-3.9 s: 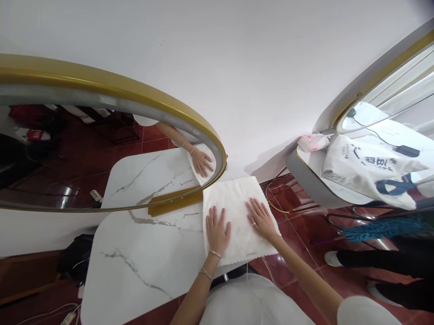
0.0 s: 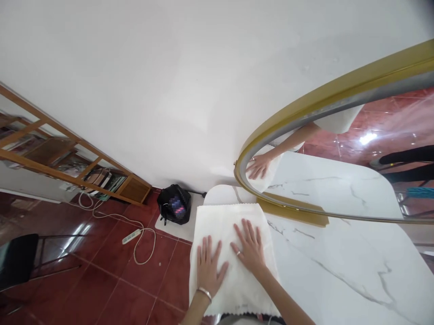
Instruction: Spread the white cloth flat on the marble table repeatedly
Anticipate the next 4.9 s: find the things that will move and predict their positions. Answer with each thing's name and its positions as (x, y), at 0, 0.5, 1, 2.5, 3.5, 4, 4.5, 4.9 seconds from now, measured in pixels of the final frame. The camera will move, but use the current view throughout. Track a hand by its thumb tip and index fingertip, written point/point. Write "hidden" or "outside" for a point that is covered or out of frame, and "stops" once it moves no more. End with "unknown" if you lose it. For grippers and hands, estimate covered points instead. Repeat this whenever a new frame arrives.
white cloth: (233, 258) (227, 215) (241, 272) outside hidden outside outside outside
left hand: (223, 258)/(220, 240) (220, 214)/(218, 201) (225, 263)/(224, 249) outside unknown
right hand: (234, 242)/(235, 225) (229, 205)/(232, 192) (243, 260)/(240, 241) outside unknown

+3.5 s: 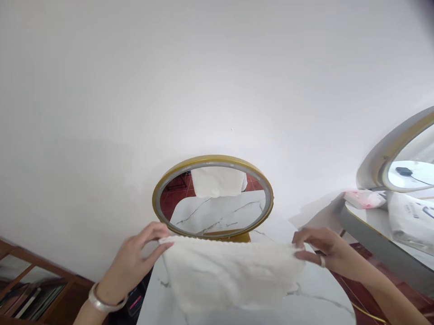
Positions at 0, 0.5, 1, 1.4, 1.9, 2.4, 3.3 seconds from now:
white cloth: (229, 274) (237, 184) (239, 197) (240, 189) (226, 179) (226, 181) hidden
left hand: (170, 241)/(169, 236) (221, 141)/(219, 146) (245, 160)/(250, 163) (252, 169)/(251, 167) (250, 171)/(259, 163) (246, 168)/(251, 166) unknown
right hand: (296, 254)/(299, 255) (281, 164)/(288, 165) (268, 196)/(269, 186) (256, 182)/(260, 171) (250, 179)/(258, 165) (248, 174)/(251, 164) unknown

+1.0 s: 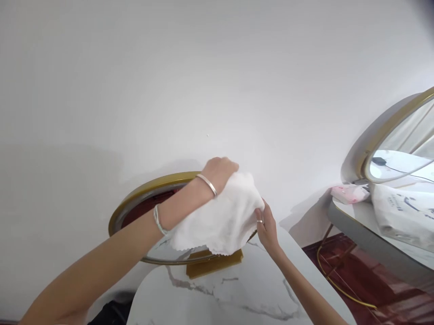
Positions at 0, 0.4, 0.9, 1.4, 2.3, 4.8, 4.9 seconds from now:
white cloth: (224, 217) (223, 210) (205, 199) (206, 200) hidden (207, 257) (199, 236)
left hand: (227, 173)/(233, 174) (235, 183)/(235, 180) (233, 187)/(243, 176) (229, 183)/(235, 180) unknown
right hand: (258, 210)/(258, 197) (242, 198)/(246, 184) (235, 195)/(243, 178) (232, 191)/(234, 178) unknown

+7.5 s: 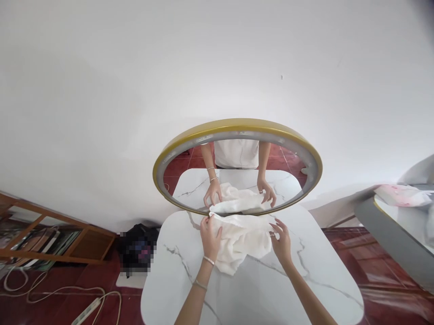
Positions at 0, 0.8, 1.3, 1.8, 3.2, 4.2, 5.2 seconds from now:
white cloth: (240, 239) (240, 282) (241, 285) (326, 316) (292, 259) (287, 237) (295, 241)
left hand: (219, 226)/(215, 217) (201, 267)/(205, 270) (200, 266)/(203, 269) (238, 277)/(233, 277) (269, 224)/(261, 211) (275, 207)/(272, 202) (313, 226)/(315, 216)
right hand: (272, 233)/(268, 226) (283, 268)/(281, 266) (287, 276)/(286, 277) (402, 293)/(390, 290) (284, 234)/(284, 219) (286, 223)/(285, 209) (309, 251)/(316, 233)

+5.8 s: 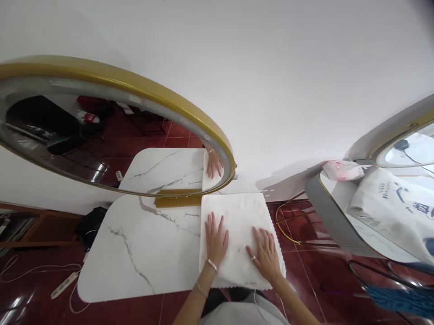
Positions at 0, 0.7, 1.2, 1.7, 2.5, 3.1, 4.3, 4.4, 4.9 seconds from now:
white cloth: (240, 238) (231, 241) (219, 245) (177, 247) (167, 251) (143, 234) (127, 263) (131, 251) (128, 251)
left hand: (226, 231)/(224, 216) (212, 284)/(211, 250) (209, 249)/(203, 233) (166, 253)/(161, 238) (162, 265)/(157, 244) (135, 224)/(133, 214) (117, 262)/(111, 247) (124, 246)/(121, 232) (120, 246)/(117, 233)
right hand: (248, 248)/(256, 230) (231, 257)/(230, 234) (222, 217)/(224, 203) (179, 222)/(177, 207) (177, 226)/(175, 213) (144, 214)/(147, 200) (123, 269)/(120, 249) (130, 251)/(129, 233) (120, 269)/(118, 244)

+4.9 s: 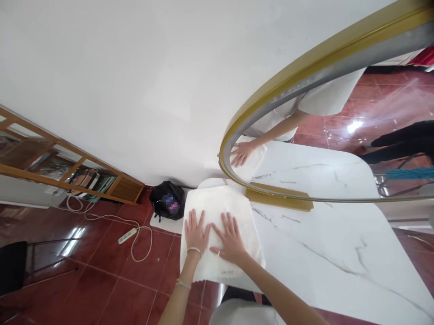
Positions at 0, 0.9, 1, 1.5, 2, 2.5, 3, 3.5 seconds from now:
white cloth: (218, 233) (306, 270) (305, 271) (342, 308) (347, 323) outside (339, 129) (275, 147)
left hand: (208, 225)/(204, 212) (262, 215)/(263, 205) (267, 217)/(271, 212) (306, 267)/(308, 269) (300, 306)/(297, 302) (240, 62)/(216, 72) (248, 109)/(246, 86) (242, 138)/(226, 115)
right hand: (212, 248)/(212, 224) (301, 281)/(300, 257) (304, 276)/(303, 254) (321, 256)/(310, 255) (425, 307)/(405, 297) unknown

